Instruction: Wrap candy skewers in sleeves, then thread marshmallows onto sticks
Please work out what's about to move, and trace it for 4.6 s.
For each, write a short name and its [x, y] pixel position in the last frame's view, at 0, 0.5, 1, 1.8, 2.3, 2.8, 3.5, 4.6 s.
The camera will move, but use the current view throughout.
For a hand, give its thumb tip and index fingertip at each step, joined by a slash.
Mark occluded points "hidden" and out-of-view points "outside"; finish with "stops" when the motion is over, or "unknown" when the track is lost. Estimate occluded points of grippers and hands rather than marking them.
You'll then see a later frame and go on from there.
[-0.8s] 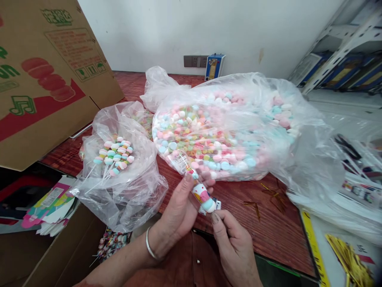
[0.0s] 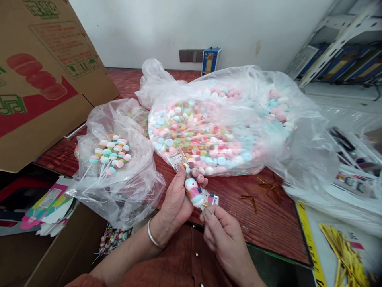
blue and white candy skewer: [192, 186] [192, 178] [201, 171] [205, 173] [204, 176] [203, 176] [207, 182] [224, 199]
printed clear plastic sleeve: [187, 175] [192, 177] [201, 171] [205, 173] [204, 176] [203, 176] [207, 181] [224, 199]
left hand: [184, 163]/[192, 169] [199, 175]/[206, 183] [214, 188]/[225, 190] [213, 193]/[223, 195] [216, 196]/[224, 199] [214, 195]/[216, 197] [211, 196]/[208, 192] [207, 197]/[211, 200]
right hand: [205, 210]/[203, 225] [203, 205]/[203, 217] [210, 196]/[207, 207] [212, 201]/[206, 208] [218, 198]/[216, 209] [212, 202]/[209, 207] [261, 212]/[259, 213] [260, 206]/[256, 211]

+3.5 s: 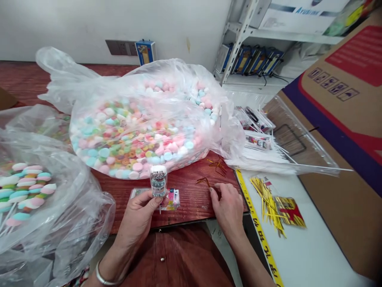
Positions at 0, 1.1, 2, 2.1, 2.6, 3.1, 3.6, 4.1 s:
blue and white candy skewer: [158, 183] [180, 191] [189, 178] [188, 175] [175, 169] [183, 170] [186, 172] [175, 230]
printed clear plastic sleeve: [158, 181] [180, 191] [191, 177] [189, 174] [175, 168] [183, 169] [186, 171] [175, 230]
gold twist tie: [204, 182] [205, 182] [175, 191] [176, 189] [172, 187] [173, 186] [174, 187] [189, 202]
left hand: [163, 195]/[162, 191] [164, 196]/[169, 197] [175, 188]/[178, 189] [178, 187]/[179, 188] [174, 181]/[174, 181] [173, 187]/[175, 185] [174, 188]/[176, 186] [158, 198]/[185, 202]
right hand: [213, 188]/[213, 190] [209, 184]/[208, 190] [179, 194]/[175, 196] [180, 192]/[176, 192] [175, 186]/[172, 187] [172, 188]/[174, 190] [176, 186]/[179, 196] [201, 211]/[190, 206]

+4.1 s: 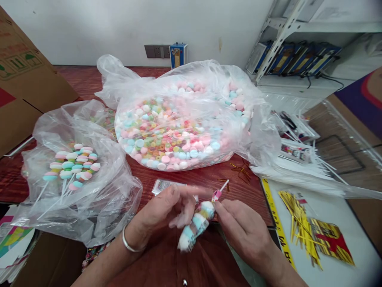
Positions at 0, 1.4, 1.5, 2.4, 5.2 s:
printed clear plastic sleeve: hidden [172, 190] [172, 190] [185, 184] hidden
right hand: [224, 212]/[213, 205] [189, 189]/[188, 188] [190, 188]/[187, 189] [192, 186]/[193, 194] [120, 161]/[122, 166]

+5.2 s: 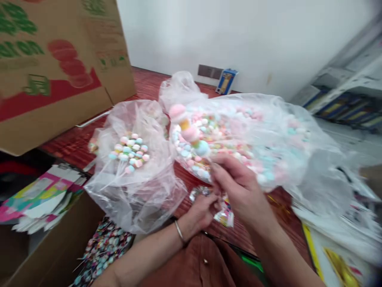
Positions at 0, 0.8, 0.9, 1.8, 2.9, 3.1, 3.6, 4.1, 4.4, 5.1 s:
pink and blue candy skewer: [190, 132] [264, 227] [265, 228] [264, 229] [238, 221] [236, 216] [233, 210] [231, 205] [232, 199] [227, 184]
printed clear plastic sleeve: hidden [219, 196] [220, 195] [221, 197] [215, 191] [214, 192] [215, 188] [214, 186] [222, 190] [220, 183]
right hand: [210, 168]/[206, 172] [310, 280]/[299, 259] [311, 281]/[299, 261] [300, 273]/[288, 282] [260, 259]/[249, 272] [251, 251]/[249, 263] [250, 237]/[241, 253] [244, 237]/[239, 235] [241, 219]/[234, 232] [238, 219]/[226, 216]

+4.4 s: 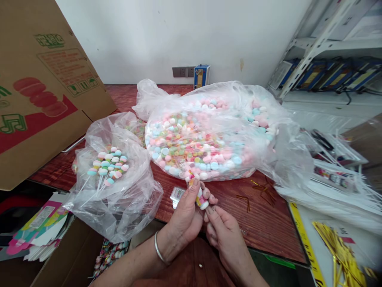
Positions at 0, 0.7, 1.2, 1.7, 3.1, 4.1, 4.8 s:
pink and blue candy skewer: [196, 190] [193, 177] [199, 175] [198, 174] [208, 183] [229, 197] [230, 210]
printed clear plastic sleeve: [192, 183] [193, 177] [199, 175] [198, 174] [208, 183] [229, 197] [230, 210]
gold twist tie: [247, 200] [247, 200] [247, 200] [247, 200] [249, 199] [229, 207] [235, 201]
left hand: [199, 180]/[205, 189] [212, 192]/[220, 195] [207, 193]/[208, 191] [210, 197]/[210, 195] [202, 195]/[203, 199] [207, 199]/[216, 195] [214, 206]/[222, 209]
right hand: [207, 207]/[205, 221] [206, 208]/[198, 207] [208, 209]/[203, 218] [213, 205]/[213, 201] [253, 206]/[251, 211] [231, 210]/[227, 217] [238, 202]/[236, 209]

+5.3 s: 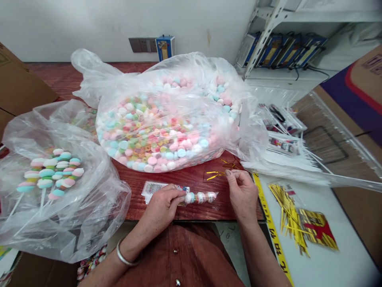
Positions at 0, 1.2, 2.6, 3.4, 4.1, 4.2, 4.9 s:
pink and blue candy skewer: [200, 198] [202, 178] [203, 165] [190, 223] hidden hidden hidden
printed clear plastic sleeve: [200, 198] [202, 178] [203, 165] [190, 223] hidden hidden hidden
gold twist tie: [215, 174] [196, 188] [190, 181] [200, 198] hidden hidden hidden
printed clear plastic sleeve: hidden hidden hidden hidden [162, 191] [162, 191] [173, 183]
left hand: [182, 196]/[189, 197] [184, 185]/[188, 184] [190, 183]/[194, 179] [194, 220]/[208, 205] [79, 257]/[82, 250] [133, 241]/[141, 231] [171, 184]/[173, 181]
right hand: [229, 172]/[228, 179] [199, 192]/[196, 191] [194, 184]/[192, 188] [199, 202]/[202, 211] [179, 187]/[178, 189] [180, 186]/[177, 188] [181, 186]/[183, 190]

